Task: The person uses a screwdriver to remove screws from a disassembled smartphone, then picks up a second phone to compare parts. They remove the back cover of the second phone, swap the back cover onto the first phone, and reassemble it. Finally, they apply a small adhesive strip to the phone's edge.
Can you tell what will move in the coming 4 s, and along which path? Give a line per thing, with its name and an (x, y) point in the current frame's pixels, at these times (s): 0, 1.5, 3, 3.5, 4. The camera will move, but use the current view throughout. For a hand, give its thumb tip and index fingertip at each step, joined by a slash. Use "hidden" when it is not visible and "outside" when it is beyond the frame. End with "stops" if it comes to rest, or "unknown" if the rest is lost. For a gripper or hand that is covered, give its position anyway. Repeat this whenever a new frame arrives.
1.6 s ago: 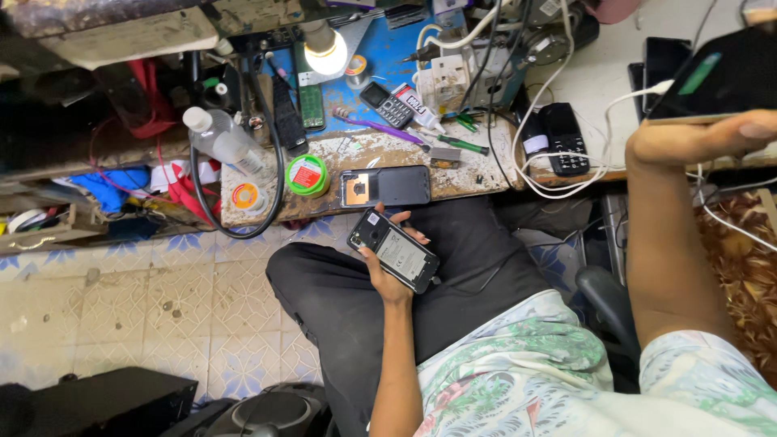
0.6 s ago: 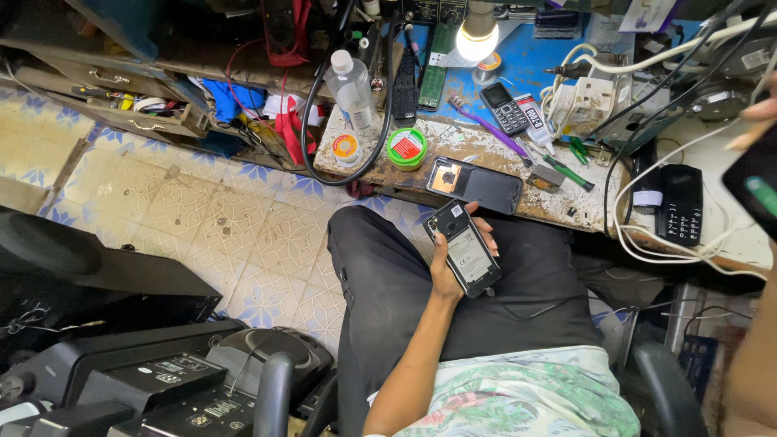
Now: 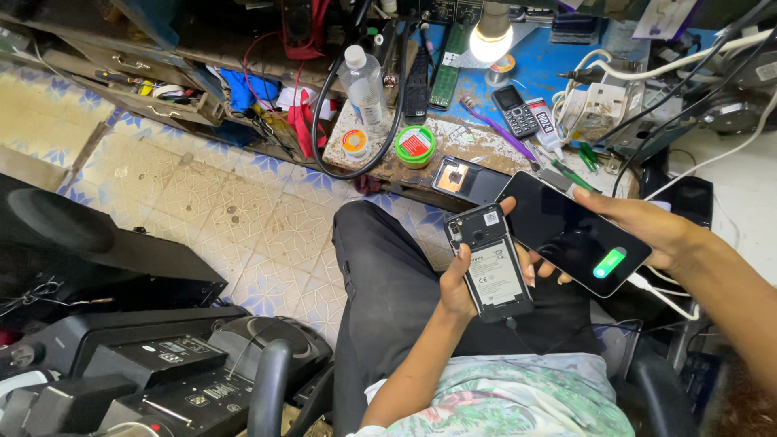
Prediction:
smartphone with exposed battery: (489, 263) (475, 244) (388, 257) (400, 236) (407, 225)
black smartphone with green screen icon: (573, 234) (535, 202) hidden hidden hidden
white charging cable: (670, 301) (637, 227) (588, 221) stops
thin black charging cable: (512, 324) (522, 296) (432, 304) (440, 281) (451, 268)
left hand: (464, 256)/(513, 206) (441, 237)/(478, 195) (340, 247)/(387, 211) (349, 230)/(404, 202) (354, 220)/(417, 189)
right hand: (579, 199)/(543, 250) (620, 232)/(629, 212) (670, 30)/(652, 43) unknown

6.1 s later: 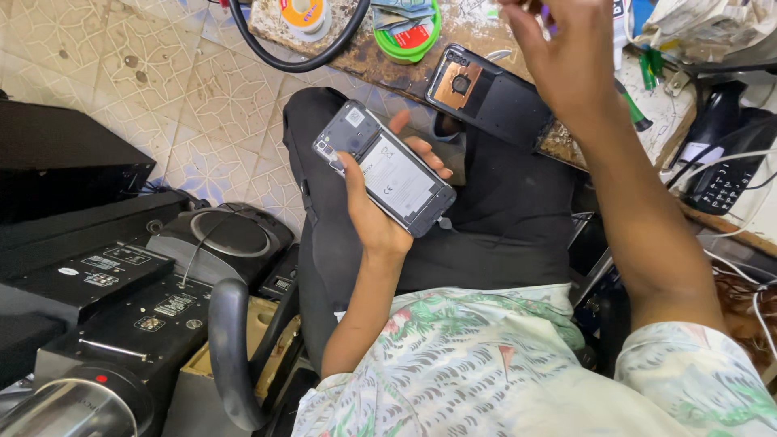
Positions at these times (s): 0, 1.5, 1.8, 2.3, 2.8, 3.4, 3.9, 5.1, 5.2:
smartphone with exposed battery: (384, 169) (419, 142) (420, 145) (426, 146) (412, 154) (415, 177) (409, 173) (458, 166) (464, 164)
thin black charging cable: (446, 225) (463, 198) (466, 202) (472, 204) (473, 200) (483, 217) (477, 209) (507, 258) (512, 259)
left hand: (344, 163)/(407, 122) (395, 140)/(442, 97) (398, 141)/(439, 97) (403, 140)/(445, 97) (372, 154)/(418, 102) (362, 195)/(413, 124) (355, 201)/(407, 120) (484, 181)/(425, 128) (502, 193)/(427, 128)
right hand: (509, 8)/(510, 12) (512, 65)/(506, 66) (503, 64)/(506, 61) (496, 52)/(499, 61) (468, 215)/(481, 201) (479, 225)/(483, 219) (479, 222)/(478, 209) (499, 202)/(487, 196) (509, 191)/(493, 186)

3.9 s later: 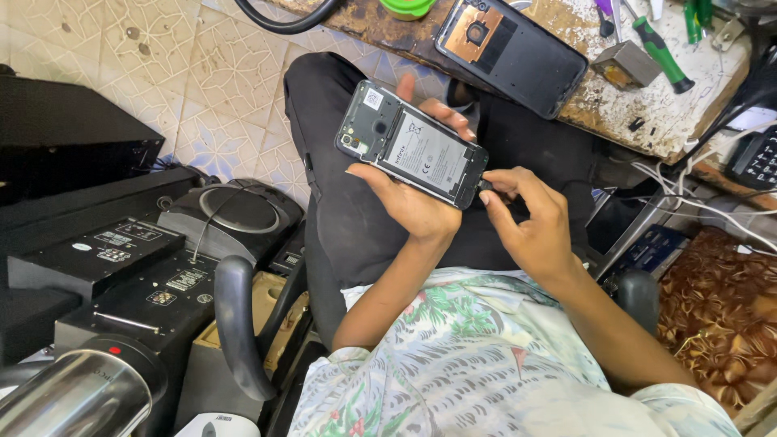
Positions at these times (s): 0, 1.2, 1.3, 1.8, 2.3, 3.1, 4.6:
smartphone with exposed battery: (412, 146) (466, 138) (473, 136) (487, 142) (488, 143) (489, 144) (494, 140)
thin black charging cable: (487, 185) (517, 238) (522, 240) stops
left hand: (352, 176)/(409, 86) (494, 153)/(431, 96) (513, 167)/(433, 95) (528, 187)/(449, 94) (530, 186)/(448, 94) (532, 184)/(446, 95) (538, 184)/(455, 94)
right hand: (489, 200)/(488, 185) (510, 177)/(497, 171) (521, 165)/(505, 160) (530, 161)/(525, 161) (529, 161)/(524, 160) (532, 161)/(525, 162) (535, 159)/(530, 158)

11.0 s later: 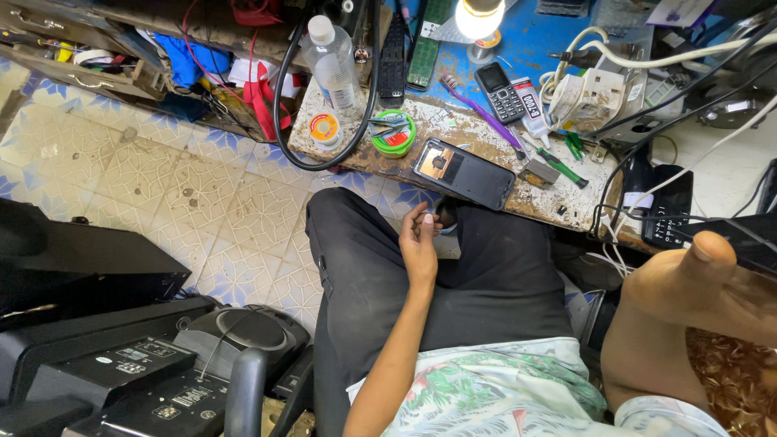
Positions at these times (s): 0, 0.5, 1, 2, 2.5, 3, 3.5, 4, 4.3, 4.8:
smartphone with exposed battery: hidden hidden (718, 220) (463, 211) (440, 238) (430, 232) (406, 238) (411, 244) (404, 247) (404, 244)
thin black charging cable: hidden hidden hidden hidden hidden hidden (458, 257) (465, 264) (476, 269) (476, 269)
left hand: (428, 223)/(428, 211) (428, 223)/(428, 210) (429, 222)/(430, 210) (416, 227)/(426, 210) (403, 236)/(450, 232) (407, 237)/(428, 202) (373, 250)/(403, 205) (379, 254)/(407, 213) (373, 253)/(397, 219) (378, 245)/(400, 217)

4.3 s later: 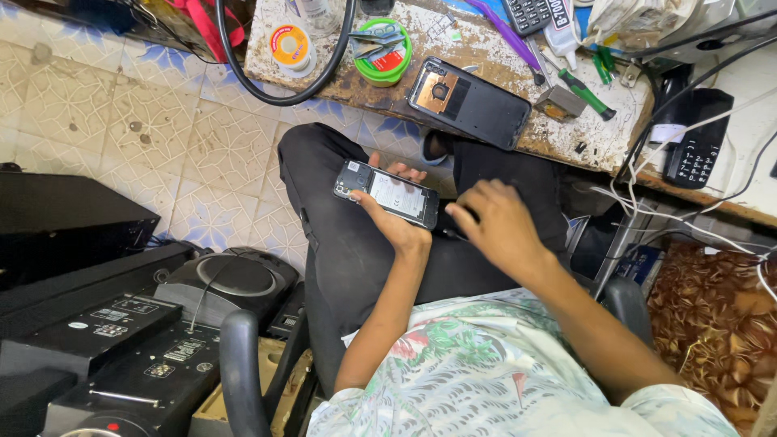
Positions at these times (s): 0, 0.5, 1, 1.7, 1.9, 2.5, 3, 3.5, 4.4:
smartphone with exposed battery: (387, 195) (388, 192) (390, 192) (424, 175) (446, 164) (465, 97) (461, 88) (456, 101) (437, 177)
phone back cover with copper patch: (469, 104) (469, 104) (469, 104) (469, 104) (469, 104) (469, 104) (426, 109) (435, 124) (437, 199)
left hand: (352, 206)/(378, 162) (358, 196)/(381, 160) (361, 194)/(384, 160) (421, 179)/(411, 172) (435, 184)/(425, 177) (437, 152)/(432, 135) (457, 152)/(455, 123) (443, 152)/(451, 138) (382, 184)/(422, 132)
right hand: (450, 214)/(461, 216) (476, 83)/(488, 85) (477, 80)/(483, 84) (444, 227)/(444, 182) (454, 216)/(465, 154) (495, 137)/(480, 98) (489, 105)/(473, 82) (459, 148)/(472, 89) (447, 223)/(455, 164)

